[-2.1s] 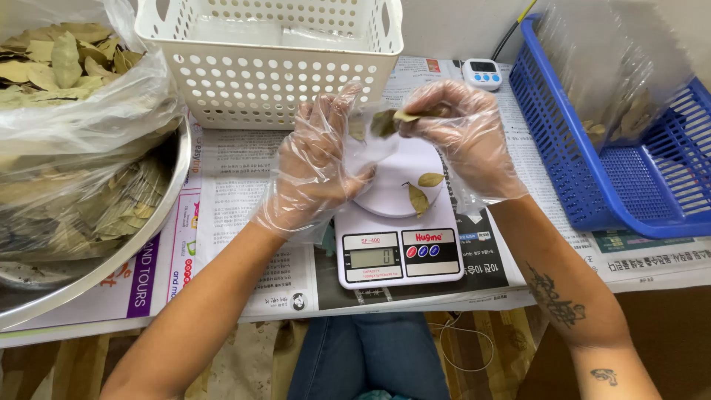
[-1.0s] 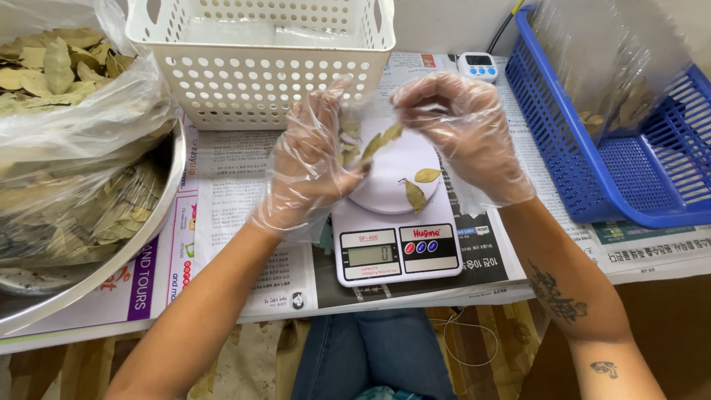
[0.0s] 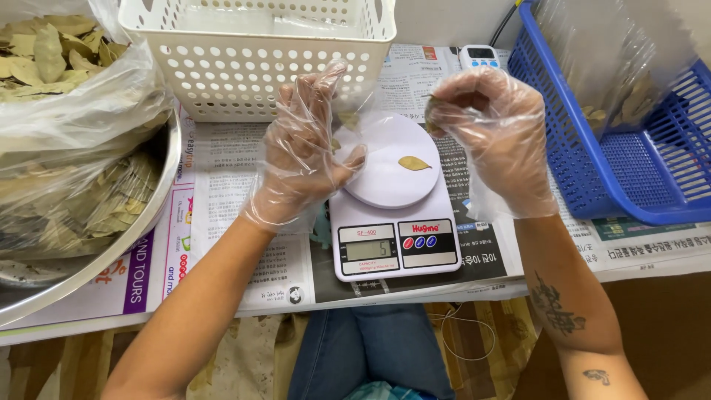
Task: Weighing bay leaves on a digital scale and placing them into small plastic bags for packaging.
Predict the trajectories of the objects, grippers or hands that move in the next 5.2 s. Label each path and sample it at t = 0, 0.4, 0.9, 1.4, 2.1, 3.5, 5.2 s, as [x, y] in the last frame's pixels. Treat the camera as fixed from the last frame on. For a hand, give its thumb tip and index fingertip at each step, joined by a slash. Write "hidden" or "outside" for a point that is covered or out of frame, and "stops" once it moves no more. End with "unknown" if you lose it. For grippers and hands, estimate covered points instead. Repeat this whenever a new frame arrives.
small clear plastic bag: [351, 120] [347, 117] [342, 111] [306, 95] [313, 90] [283, 69] [276, 77]
bunch of dried bay leaves: [342, 124] [337, 129] [334, 123] [303, 124] hidden hidden hidden
small yellowish bay leaf: [413, 163] [413, 163] [428, 136] hidden hidden hidden hidden
left hand: [365, 146]/[325, 78] [365, 144]/[316, 75] [358, 140]/[305, 62] [331, 109]/[277, 35] [338, 114]/[265, 61] [308, 91]/[233, 46] [295, 82]/[223, 40]
right hand: [431, 105]/[436, 96] [424, 93]/[423, 96] [429, 140]/[432, 133] [400, 44]/[396, 57] [346, 139]/[338, 131] [306, 97]/[276, 93] [304, 151]/[287, 137]

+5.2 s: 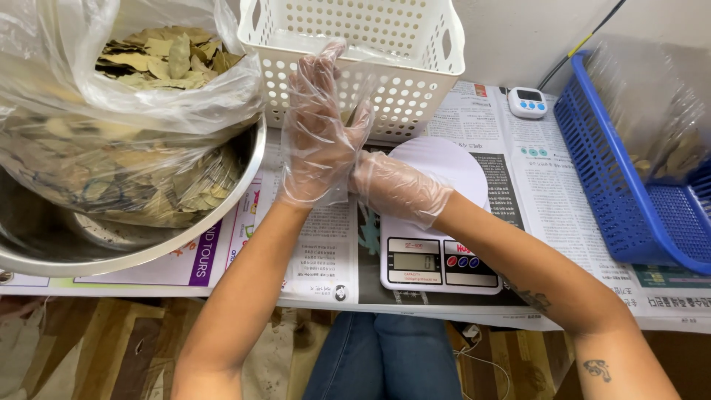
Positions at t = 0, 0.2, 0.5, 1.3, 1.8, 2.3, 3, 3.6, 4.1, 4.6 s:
small clear plastic bag: [355, 94] [365, 98] [405, 134] [421, 142] [425, 143] [453, 125] [444, 113] [432, 111] [432, 124] [441, 109]
bunch of dried bay leaves: hidden hidden [395, 151] [404, 153] [408, 152] [444, 135] [411, 124] [421, 119] [424, 132] [436, 116]
brownish bay leaf: hidden hidden [505, 107] [467, 124] [461, 132] hidden hidden hidden hidden hidden
left hand: [369, 101]/[320, 60] [382, 106]/[356, 53] [419, 153]/[384, 88] [428, 167]/[411, 116] [429, 164]/[417, 108] [473, 156]/[453, 76] [428, 156]/[429, 145] [430, 141]/[444, 124] [430, 161]/[448, 149] [421, 130]/[429, 125]
right hand: [364, 162]/[351, 148] [368, 190]/[372, 189] [480, 109]/[484, 99] [456, 136]/[451, 130] [453, 139]/[457, 126] [462, 116]/[456, 114] [547, 99]/[514, 97] [464, 107]/[446, 91] [444, 137]/[419, 113] [450, 114]/[468, 115]

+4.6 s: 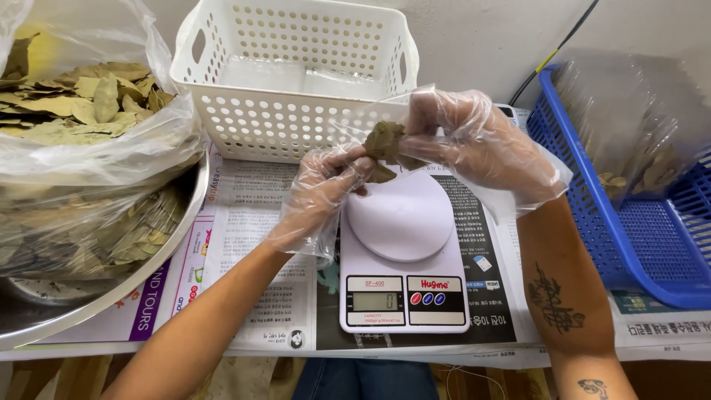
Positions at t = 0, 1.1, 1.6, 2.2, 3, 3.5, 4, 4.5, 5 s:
bunch of dried bay leaves: [386, 149] [374, 148] [382, 156] [378, 150] [378, 157] [370, 149] [373, 156] [372, 157] [382, 162]
left hand: [372, 164]/[384, 155] [341, 132]/[357, 123] [376, 165]/[367, 135] [384, 166]/[373, 146] [383, 168]/[374, 140] [368, 161]/[371, 143] [377, 174]/[381, 151] [379, 173]/[378, 143] [387, 181]/[388, 149]
right hand: [398, 148]/[417, 149] [384, 130]/[389, 140] [386, 132]/[394, 151] [389, 126]/[377, 126] [388, 114]/[395, 118] [394, 139]/[395, 130] [390, 152]/[372, 122] [386, 161]/[394, 158] [384, 144]/[388, 141]

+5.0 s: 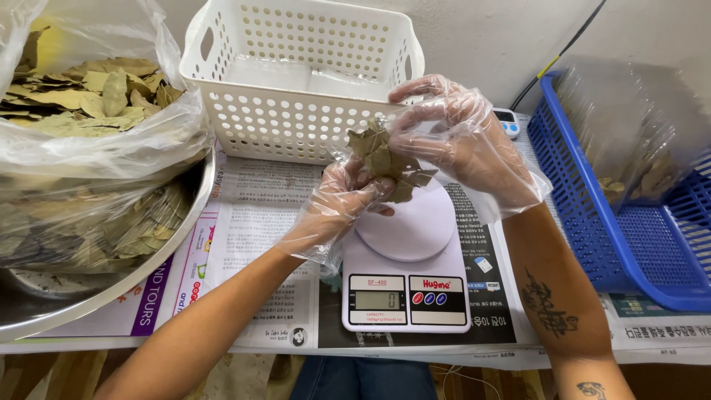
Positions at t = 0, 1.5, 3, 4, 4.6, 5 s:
small clear plastic bag: [394, 152] [400, 164] [405, 166] [403, 162] [406, 171] [396, 162]
bunch of dried bay leaves: [387, 162] [391, 174] [400, 179] [397, 175] [401, 185] [388, 176]
left hand: [391, 181]/[392, 150] [391, 184]/[386, 162] [394, 168]/[388, 129] [396, 163]/[397, 148] [399, 169]/[400, 162] [378, 150]/[381, 140]
right hand: [391, 143]/[394, 141] [386, 157]/[398, 156] [386, 157]/[391, 140] [389, 147]/[400, 137] [382, 151]/[388, 135] [375, 137]/[383, 130]

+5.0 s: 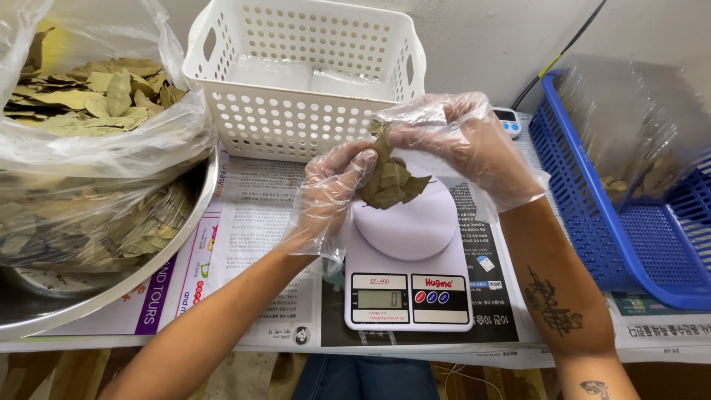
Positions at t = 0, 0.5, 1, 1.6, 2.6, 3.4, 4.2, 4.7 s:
small clear plastic bag: [398, 161] [401, 151] [386, 150] [385, 141] [385, 140] [391, 142] [391, 125] [415, 132]
bunch of dried bay leaves: [390, 174] [392, 168] [378, 164] [376, 147] [376, 144] [385, 148] [387, 139] [411, 145]
left hand: [379, 149]/[383, 139] [367, 152]/[375, 138] [366, 146]/[373, 134] [393, 170]/[377, 118] [371, 154]/[391, 138] [381, 160]/[384, 147] [364, 147]/[367, 140] [383, 162]/[384, 149]
right hand: [377, 137]/[385, 129] [401, 111]/[409, 112] [397, 162]/[397, 152] [400, 159]/[395, 150] [398, 156]/[405, 148] [395, 125]/[398, 132] [424, 129]/[441, 94] [419, 162]/[441, 126]

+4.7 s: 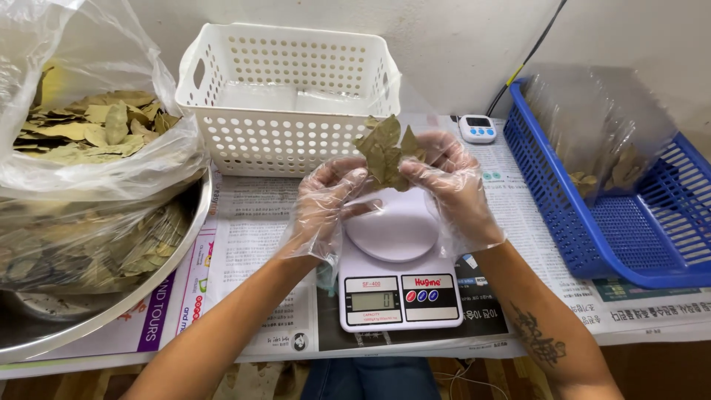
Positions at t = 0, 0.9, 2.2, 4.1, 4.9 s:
small clear plastic bag: [391, 140] [387, 171] [380, 171] [684, 170] [661, 168]
bunch of dried bay leaves: [389, 152] [385, 181] [378, 179] [680, 181] [645, 167]
left hand: [364, 170]/[365, 158] [383, 187]/[377, 175] [378, 180]/[376, 166] [657, 149]/[684, 147] [660, 194]/[690, 150]
right hand: [397, 167]/[414, 134] [388, 189]/[398, 177] [386, 174]/[396, 181] [695, 199]/[704, 173] [619, 218]/[622, 191]

